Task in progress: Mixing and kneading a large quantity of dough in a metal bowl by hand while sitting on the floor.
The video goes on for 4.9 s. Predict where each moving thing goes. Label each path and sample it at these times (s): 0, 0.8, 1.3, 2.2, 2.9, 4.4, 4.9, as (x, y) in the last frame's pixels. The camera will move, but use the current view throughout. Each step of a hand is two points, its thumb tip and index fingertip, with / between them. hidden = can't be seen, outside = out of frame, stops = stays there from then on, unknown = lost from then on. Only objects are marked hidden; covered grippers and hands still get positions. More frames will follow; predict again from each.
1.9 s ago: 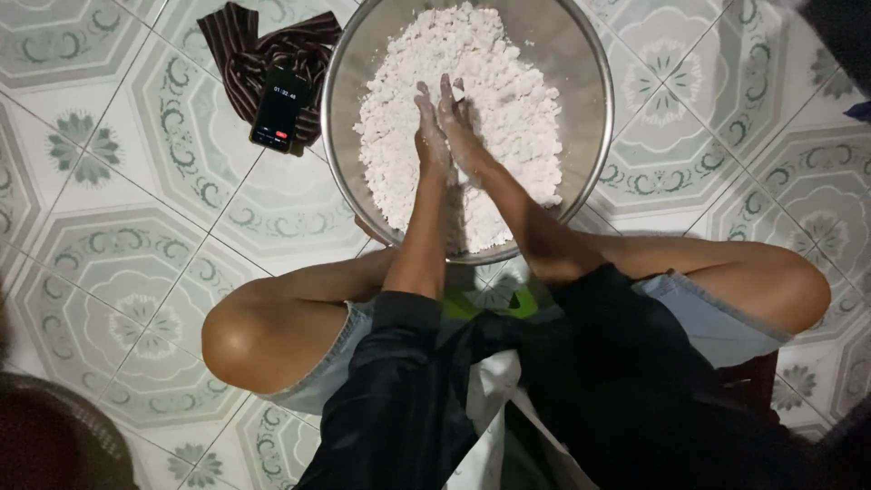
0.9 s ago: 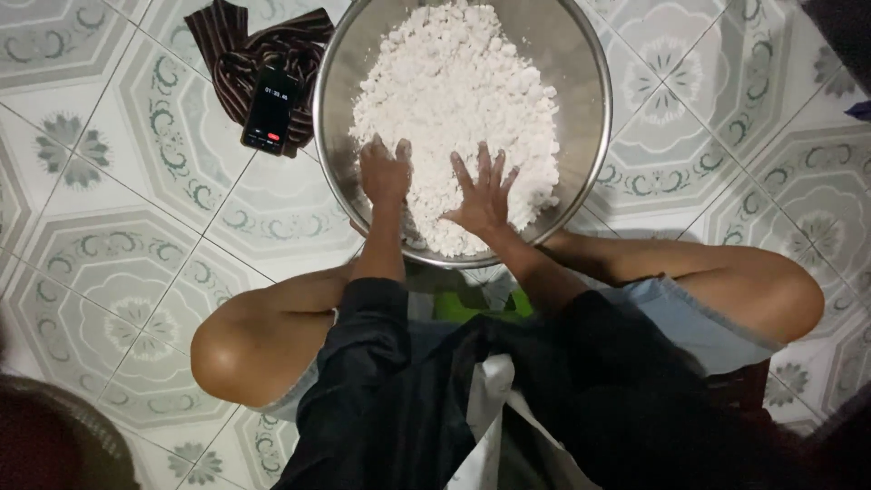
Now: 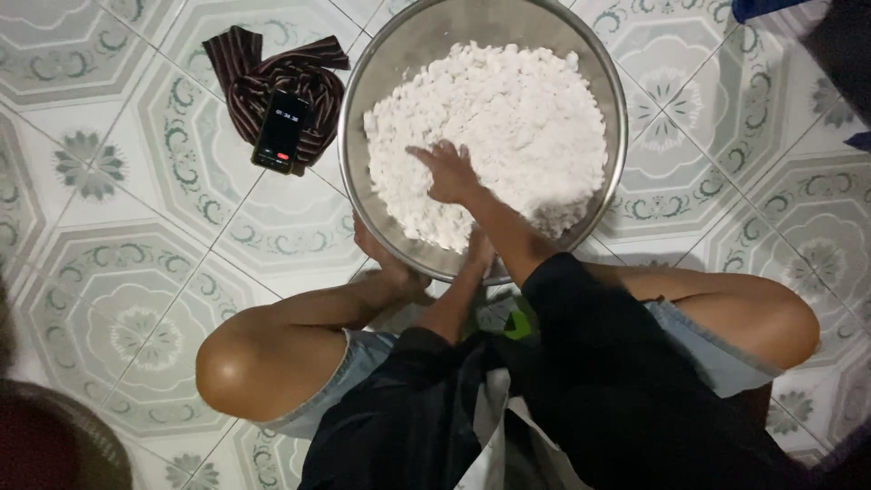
left hand: (491, 215)/(474, 218) (396, 126)/(375, 118) (413, 164)/(384, 151) (432, 211)/(427, 219) (465, 199)/(440, 167) (446, 153)/(457, 160) (438, 152)/(449, 148)
right hand: (433, 188)/(412, 148) (525, 165)/(547, 164) (490, 156)/(535, 128) (450, 189)/(470, 161) (502, 138)/(536, 110) (474, 141)/(468, 148) (472, 150)/(469, 152)

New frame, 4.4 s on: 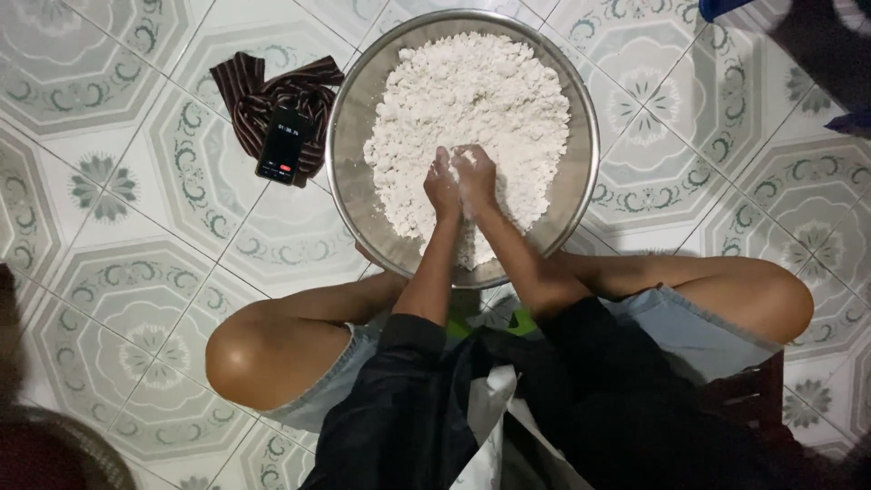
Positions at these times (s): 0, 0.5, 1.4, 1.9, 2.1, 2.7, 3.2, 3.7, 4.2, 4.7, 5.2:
left hand: (442, 151)/(454, 160) (436, 154)/(446, 151) (479, 167)/(471, 142) (447, 156)/(429, 129) (464, 159)/(449, 137) (466, 139)/(464, 140) (440, 137)/(421, 129) (388, 139)/(386, 148) (413, 94)/(414, 113) (433, 98)/(430, 118) (433, 143)/(431, 139)
right hand: (468, 137)/(463, 145) (466, 146)/(464, 150) (482, 152)/(483, 150) (467, 158)/(471, 152) (479, 159)/(481, 148) (460, 126)/(463, 138) (497, 112)/(497, 108) (560, 77)/(555, 107) (547, 70)/(548, 83) (510, 114)/(501, 114) (453, 200)/(450, 147)

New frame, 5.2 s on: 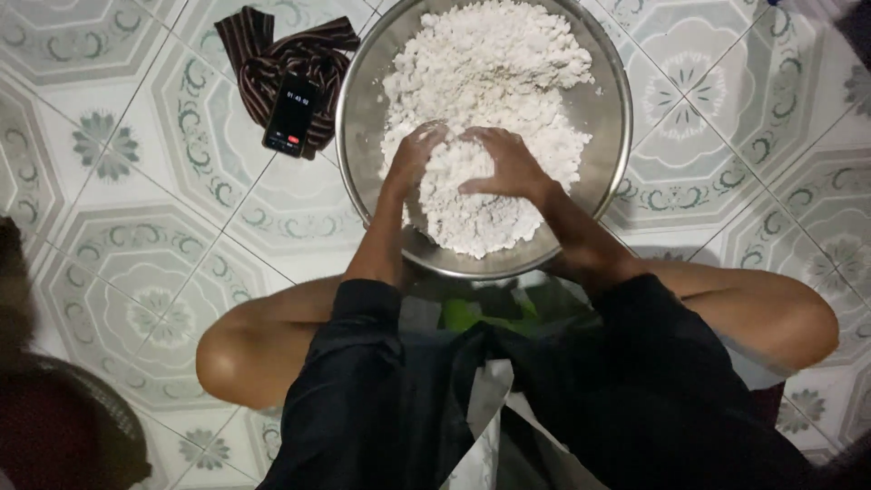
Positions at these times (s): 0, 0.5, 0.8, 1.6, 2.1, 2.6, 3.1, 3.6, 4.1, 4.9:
crumbly white dough: (483, 125) (477, 131) (476, 135) (475, 138) (474, 145) (473, 141) (467, 139) (479, 133) (460, 127) (473, 141)
left hand: (441, 126)/(440, 120) (455, 167)/(443, 160) (429, 150)/(424, 138) (457, 140)/(453, 142) (468, 146)/(468, 140) (458, 148)/(455, 142) (510, 163)/(496, 143) (496, 165)/(486, 136) (476, 145)/(465, 127) (468, 138)/(461, 118)
right hand: (459, 195)/(460, 135) (471, 220)/(469, 187) (464, 213)/(473, 153) (476, 194)/(477, 169) (478, 179)/(480, 151) (483, 159)/(490, 157) (510, 146)/(510, 143) (511, 123)/(516, 110) (480, 115)/(497, 91) (488, 143)/(500, 108)

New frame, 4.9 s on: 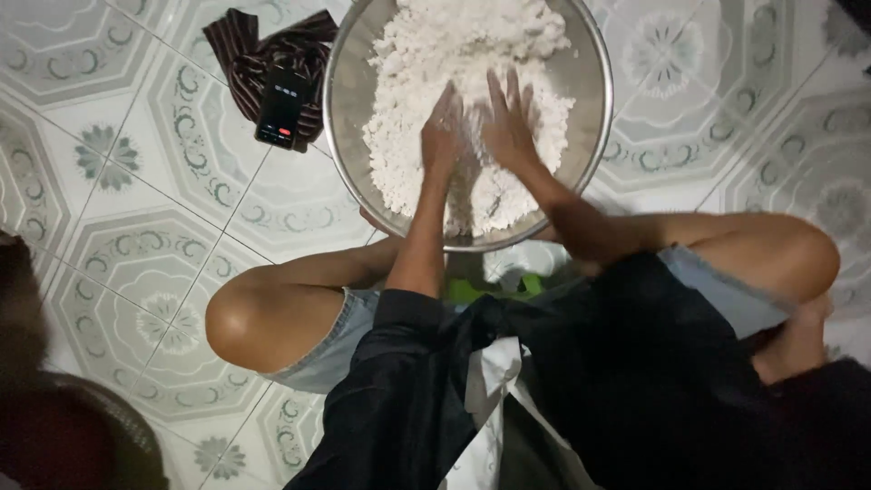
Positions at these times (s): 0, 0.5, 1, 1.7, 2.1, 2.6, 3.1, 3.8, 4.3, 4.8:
left hand: (460, 99)/(452, 85) (443, 147)/(439, 140) (447, 126)/(457, 124) (439, 112)/(469, 130) (469, 115)/(468, 104) (478, 117)/(472, 101) (470, 118)/(451, 102) (500, 130)/(496, 122) (467, 121)/(449, 89) (479, 116)/(466, 113)
right hand: (481, 108)/(490, 73) (486, 182)/(466, 172) (490, 109)/(485, 128) (464, 134)/(469, 134) (475, 99)/(486, 83) (474, 72)/(483, 69) (469, 151)/(477, 117) (497, 120)/(489, 124) (488, 113)/(494, 98) (483, 113)/(471, 128)

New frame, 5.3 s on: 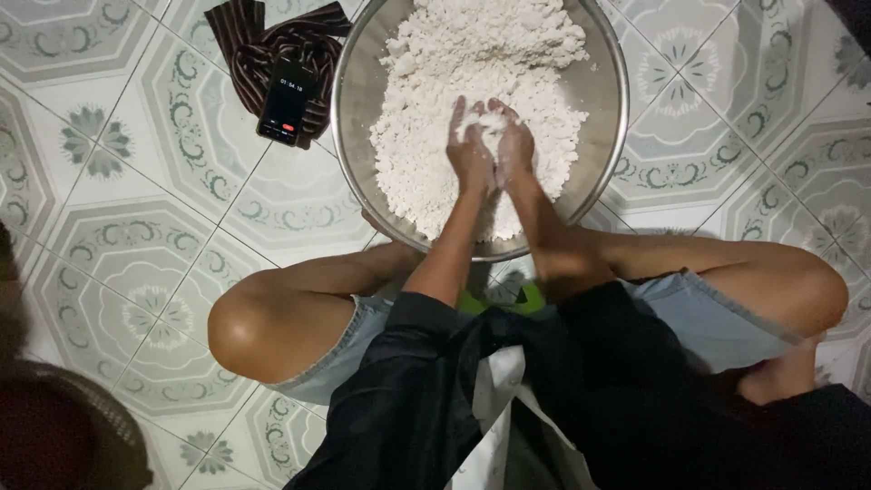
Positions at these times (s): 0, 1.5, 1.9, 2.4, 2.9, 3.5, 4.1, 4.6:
left hand: (468, 117)/(452, 97) (401, 40)/(414, 79) (411, 10)/(405, 25) outside/(441, 35) (475, 61)/(461, 41) (500, 109)/(475, 112) (494, 169)/(494, 131) (474, 142)/(464, 127)
right hand: (501, 116)/(489, 104) outside outside/(562, 14) outside (549, 75)/(497, 74) (488, 160)/(501, 97) (501, 156)/(494, 131) (494, 147)/(514, 125)

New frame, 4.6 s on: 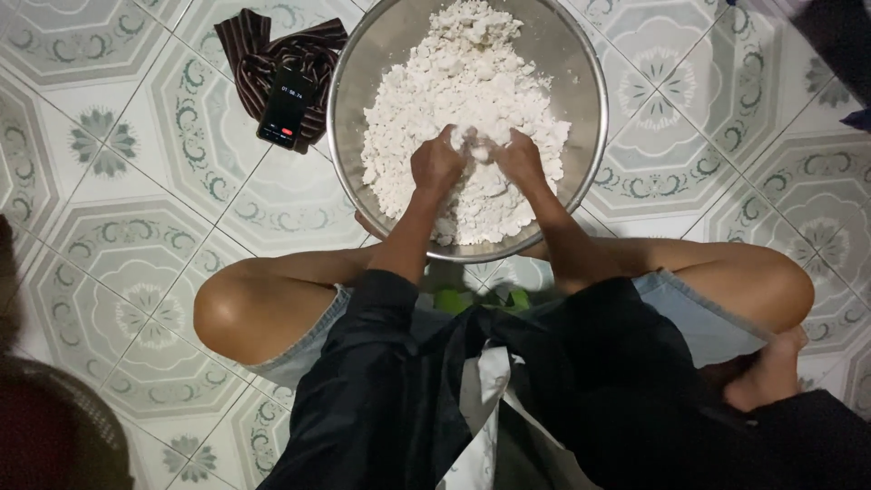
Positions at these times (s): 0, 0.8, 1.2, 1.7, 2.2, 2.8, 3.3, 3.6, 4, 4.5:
left hand: (463, 144)/(455, 131) (498, 139)/(490, 111) (458, 112)/(454, 103) (482, 108)/(488, 102) (458, 115)/(498, 143) (458, 102)/(460, 92) (449, 140)/(436, 120) (461, 137)/(445, 122) (477, 113)/(483, 95) (479, 134)/(478, 139)
right hand: (482, 150)/(502, 131) (500, 107)/(487, 122) (477, 147)/(487, 137) (499, 111)/(496, 118) (488, 84)/(494, 64) (476, 106)/(491, 72) (463, 173)/(447, 139) (472, 136)/(460, 117) (491, 122)/(488, 136) (483, 138)/(484, 144)

